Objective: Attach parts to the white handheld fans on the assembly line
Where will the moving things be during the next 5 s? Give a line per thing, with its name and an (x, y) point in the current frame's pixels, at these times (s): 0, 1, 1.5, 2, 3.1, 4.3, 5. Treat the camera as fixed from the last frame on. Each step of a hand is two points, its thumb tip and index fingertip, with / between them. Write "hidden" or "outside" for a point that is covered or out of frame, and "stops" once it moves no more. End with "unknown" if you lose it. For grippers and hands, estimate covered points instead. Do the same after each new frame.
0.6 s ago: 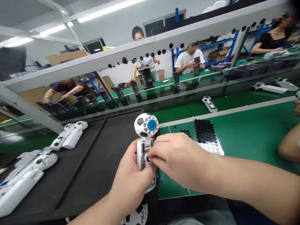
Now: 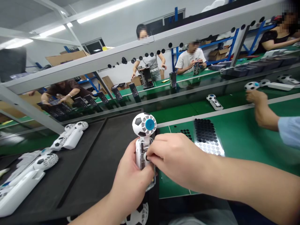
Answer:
white soccer-ball handheld fan: (145, 146) (173, 111) (179, 109) (179, 109) (179, 109) hidden hidden
white soccer-ball handheld fan: hidden hidden hidden outside (113, 164) (145, 154) (145, 155)
right hand: (152, 155)/(155, 160) (170, 110)/(171, 111) (178, 123)/(179, 122) (179, 133)/(182, 133) (177, 129)/(177, 131) (158, 169)/(153, 175) (153, 169)/(150, 173)

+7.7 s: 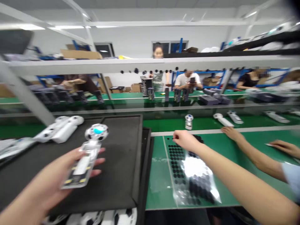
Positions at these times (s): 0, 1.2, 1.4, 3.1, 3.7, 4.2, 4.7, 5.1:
white soccer-ball handheld fan: hidden (107, 217) hidden (172, 121) (180, 117) stops
white soccer-ball handheld fan: hidden hidden hidden (130, 186) (130, 186) (132, 166) (150, 168) (146, 161)
right hand: (174, 140)/(174, 140) (140, 196)/(134, 215) (132, 215)/outside (169, 120)/(170, 120) (173, 130)/(174, 130) (175, 142)/(176, 141) (175, 143)/(177, 142) (176, 140)/(174, 139)

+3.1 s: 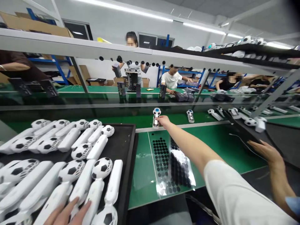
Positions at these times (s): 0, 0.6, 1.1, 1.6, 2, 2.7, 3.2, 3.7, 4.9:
white soccer-ball handheld fan: (156, 117) (164, 114) stops
white soccer-ball handheld fan: (112, 195) (112, 195) (112, 169) (133, 168) (128, 161) (134, 159) (135, 158) (135, 159) (148, 124)
right hand: (154, 117)/(155, 118) (157, 127)/(158, 127) (159, 139)/(160, 138) (159, 139)/(160, 138) (160, 137)/(158, 136) (143, 167)/(139, 175) (143, 168)/(140, 176) (140, 170)/(138, 177) (145, 127)/(147, 123)

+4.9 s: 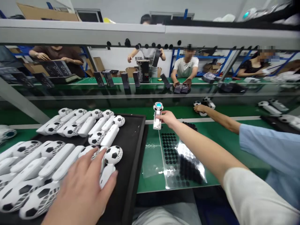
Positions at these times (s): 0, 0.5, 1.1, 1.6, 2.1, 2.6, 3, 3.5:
white soccer-ball handheld fan: (158, 116) (194, 106) stops
white soccer-ball handheld fan: (110, 166) (110, 166) (126, 170) (126, 170) (143, 160) (142, 160) stops
right hand: (155, 118)/(157, 115) (163, 124)/(164, 123) (164, 136)/(166, 135) (167, 136)/(168, 137) (153, 170)/(148, 176) (151, 175)/(148, 182) (151, 177)/(149, 184) (155, 177)/(148, 182)

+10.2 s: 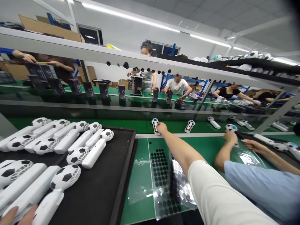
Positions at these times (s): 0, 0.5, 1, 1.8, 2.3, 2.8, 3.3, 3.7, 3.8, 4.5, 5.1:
white soccer-ball handheld fan: (156, 126) (163, 132) stops
white soccer-ball handheld fan: (55, 195) (70, 200) (83, 204) (128, 179) (128, 179) (127, 180) (126, 180) (125, 182) (125, 183) (138, 145) (162, 127)
right hand: (154, 124)/(156, 123) (157, 151)/(158, 149) (155, 153)/(158, 152) (134, 194)/(129, 204) (134, 198)/(130, 208) (134, 197)/(130, 207) (135, 196)/(130, 207) (132, 197)/(131, 208) (131, 197)/(131, 205) (136, 147)/(138, 142) (157, 145)/(158, 143)

